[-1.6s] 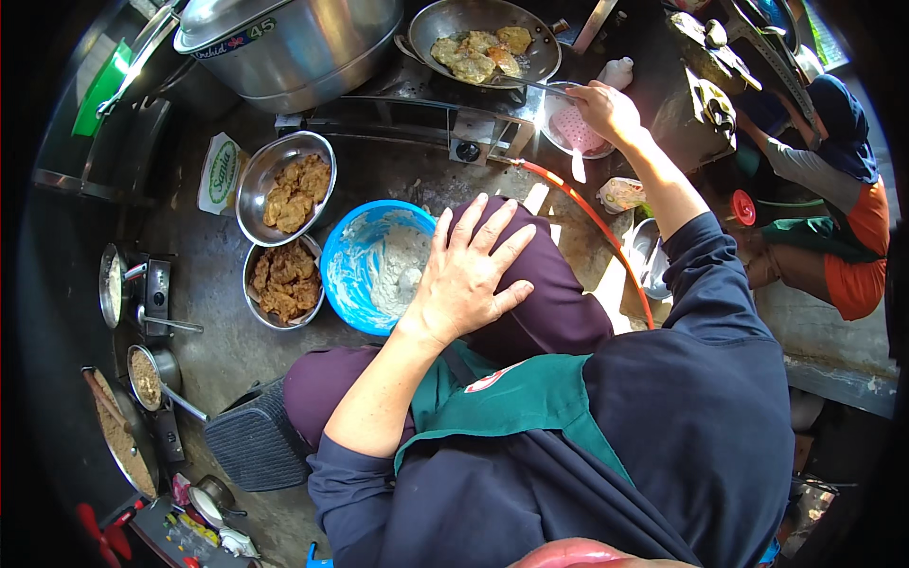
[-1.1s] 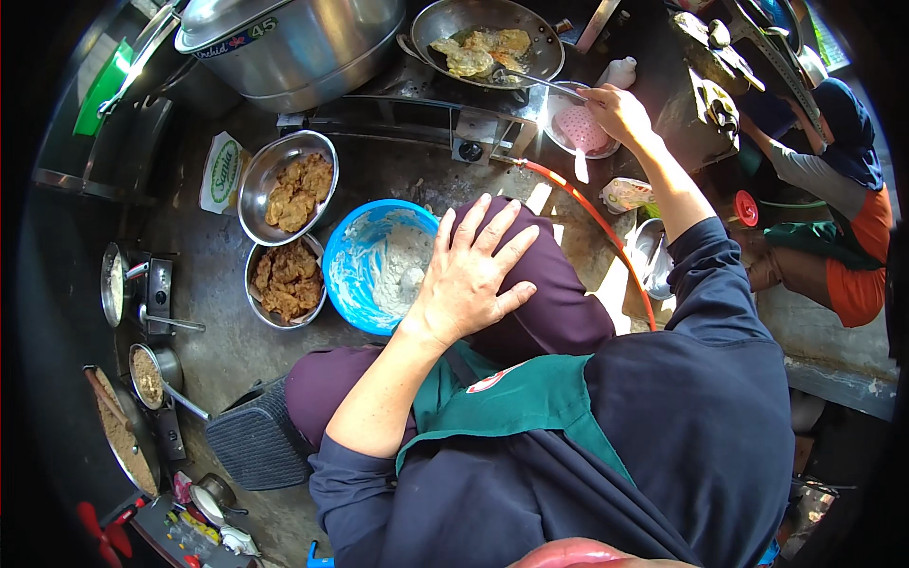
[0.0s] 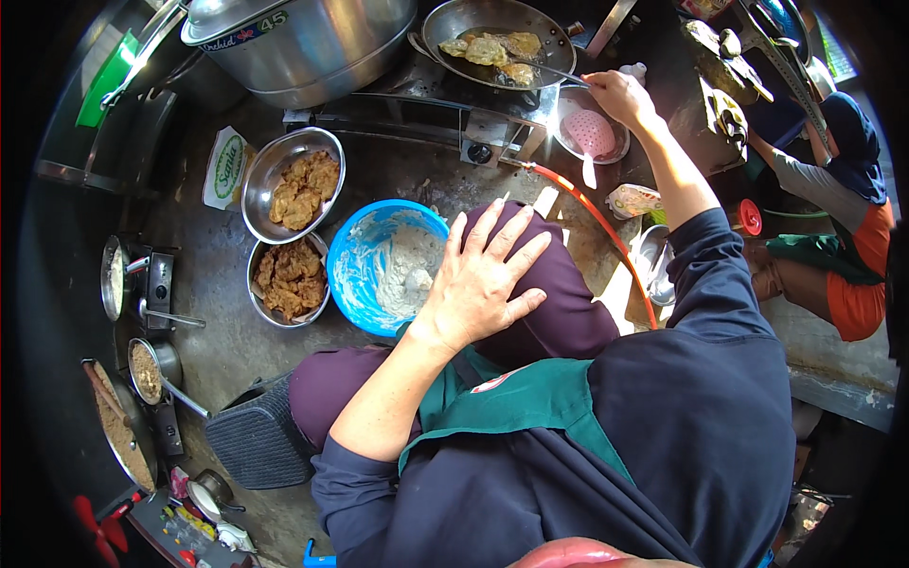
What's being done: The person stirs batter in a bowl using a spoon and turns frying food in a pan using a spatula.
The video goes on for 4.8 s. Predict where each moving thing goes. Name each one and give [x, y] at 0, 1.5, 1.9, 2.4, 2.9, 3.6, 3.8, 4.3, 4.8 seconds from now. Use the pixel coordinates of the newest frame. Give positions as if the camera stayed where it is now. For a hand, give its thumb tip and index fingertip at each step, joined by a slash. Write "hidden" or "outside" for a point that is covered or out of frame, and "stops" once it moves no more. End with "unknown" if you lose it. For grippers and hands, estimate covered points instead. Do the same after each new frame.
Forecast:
metal spatula: [537, 65] [559, 70] [534, 77] [540, 82] [534, 71] [544, 64] [549, 58] [521, 59] [532, 54]
batch of golden battered fritters: [491, 53] [501, 54] [514, 55] [517, 53] [517, 54] [513, 53] [514, 55] [507, 53] [506, 57]
right hand: [589, 84]/[581, 78] [622, 94]/[608, 81] [575, 115]/[570, 105] [568, 113]/[566, 115] [573, 102]/[569, 98] [591, 74]/[585, 70] [595, 49]/[578, 46] [580, 76]/[568, 68] [597, 70]/[589, 64]

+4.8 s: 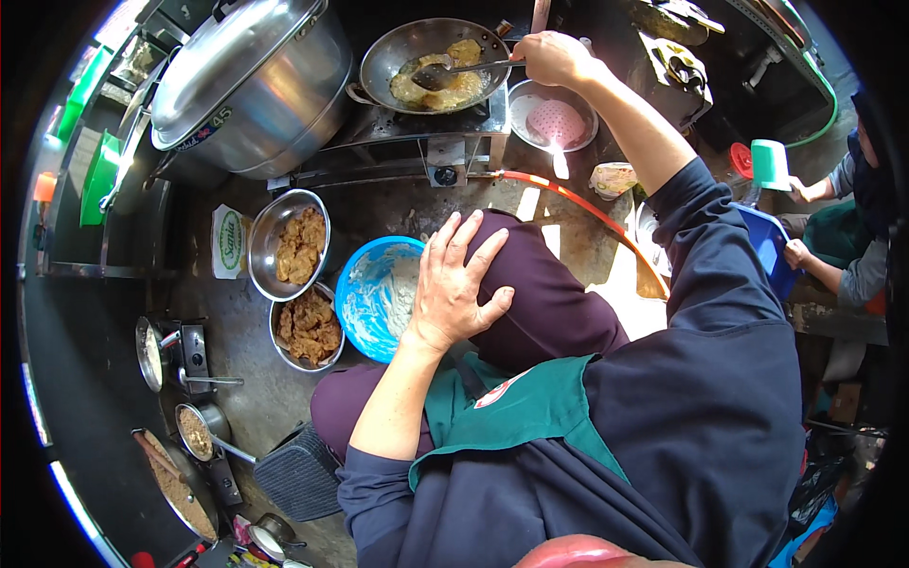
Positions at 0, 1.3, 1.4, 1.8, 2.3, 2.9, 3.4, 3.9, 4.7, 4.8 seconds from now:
metal spatula: [462, 70] [469, 84] [466, 78] [445, 74] [449, 59] [485, 37] [481, 47] [460, 49] [466, 59] [465, 60]
right hand: [527, 64]/[519, 59] [510, 49]/[520, 57] [512, 50]/[519, 56] [500, 55]/[486, 54] [501, 50]/[483, 48] [531, 31]/[537, 36] [526, 40]/[527, 43] [502, 41]/[502, 42] [520, 51]/[512, 50] [525, 49]/[511, 47]

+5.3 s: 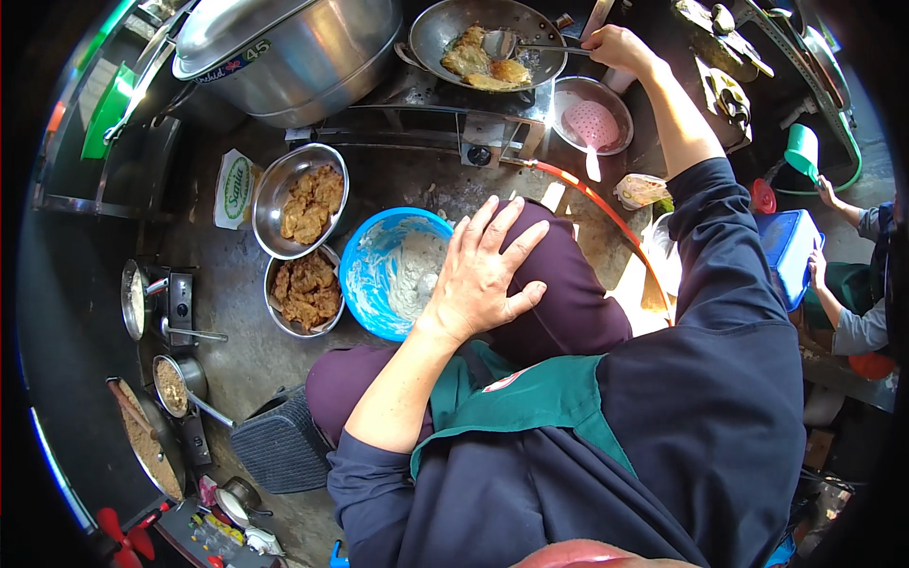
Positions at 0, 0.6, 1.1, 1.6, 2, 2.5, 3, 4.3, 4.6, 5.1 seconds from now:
metal spatula: [531, 47] [525, 56] [525, 61] [504, 30] [491, 42] [499, 67] [498, 60] [513, 48] [509, 44] [506, 51]
right hand: [595, 51]/[585, 44] [578, 58]/[570, 51] [588, 65]/[579, 60] [569, 30]/[559, 23] [557, 53]/[537, 45] [564, 90]/[546, 80] [564, 88]/[547, 75] [560, 71]/[553, 68] [554, 67]/[549, 63] [545, 79]/[545, 75]

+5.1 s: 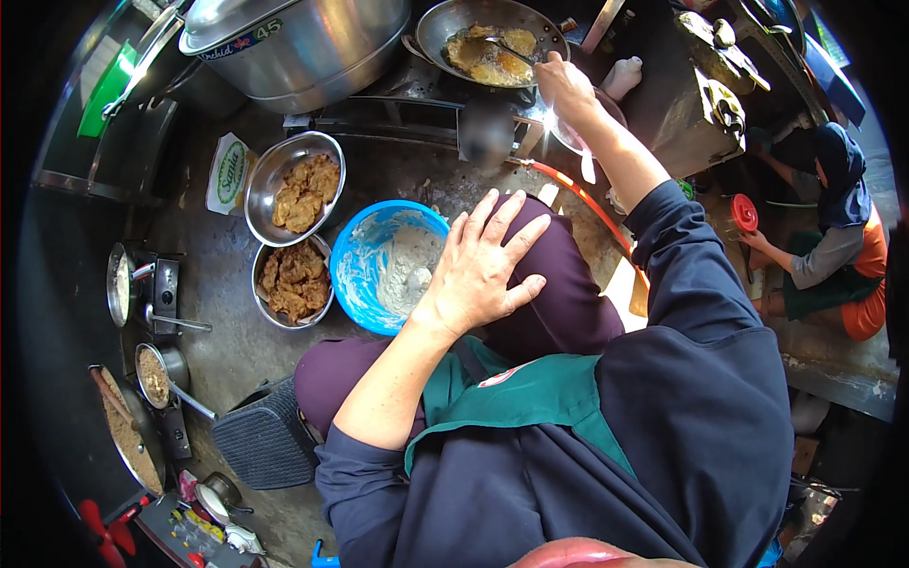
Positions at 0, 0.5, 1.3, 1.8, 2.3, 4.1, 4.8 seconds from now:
metal spatula: [511, 51] [515, 47] [515, 47] [517, 46] [528, 53] [547, 81] [539, 91]
right hand: [547, 81]/[547, 77] [550, 76]/[548, 72] [551, 74]/[549, 70] [552, 76]/[551, 72] [570, 79]/[559, 70] [592, 110]/[587, 105] [591, 120]/[570, 109]

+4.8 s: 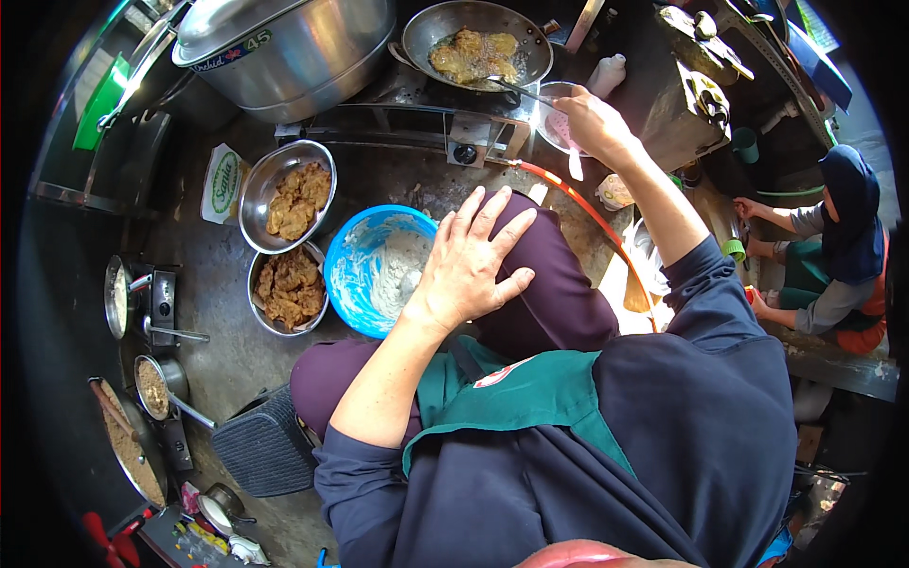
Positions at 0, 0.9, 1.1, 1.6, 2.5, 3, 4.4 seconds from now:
metal spatula: [523, 91] [484, 75] [493, 73] [476, 70] [496, 58] [498, 55] [521, 51]
right hand: [575, 117]/[554, 107] [534, 106]/[527, 102] [547, 101]/[530, 89] [520, 104]/[516, 99] [529, 90]/[530, 87] [530, 84]/[532, 80] [556, 75]/[549, 70]

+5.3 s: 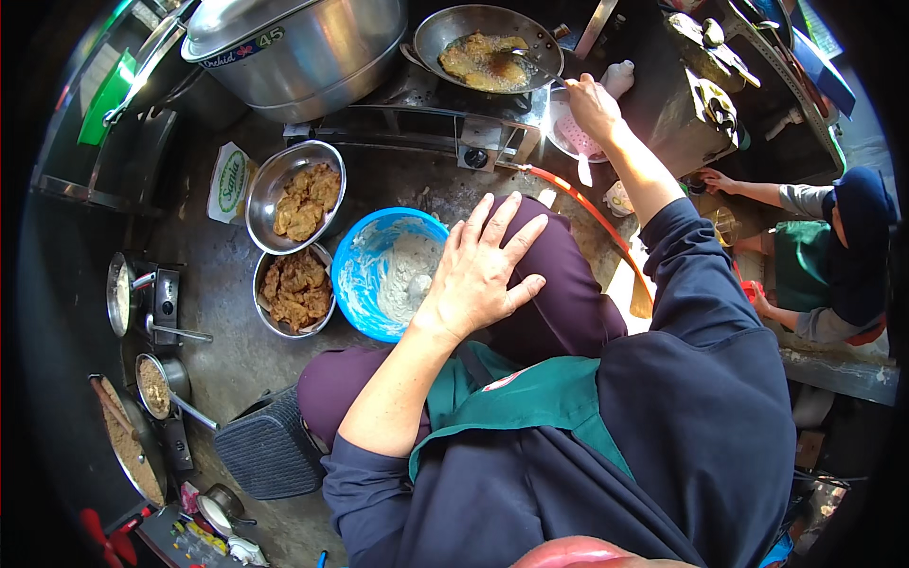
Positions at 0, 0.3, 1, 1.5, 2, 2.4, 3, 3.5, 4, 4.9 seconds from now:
metal spatula: [537, 67] [541, 59] [497, 64] [491, 69] [517, 89] [529, 92] [517, 72] [483, 79] [465, 71] [468, 61]
batch of golden battered fritters: [484, 61] [488, 61] [486, 63] [488, 62] [488, 61] [487, 61] [489, 64] [507, 63] stops
right hand: [574, 97]/[571, 91] [579, 84]/[566, 73] [553, 97]/[537, 84] [541, 99]/[525, 86] [575, 120]/[556, 108] [588, 125]/[567, 108] [549, 119]/[537, 88] [491, 125]/[488, 122] [459, 125]/[458, 121] [464, 118]/[460, 112]

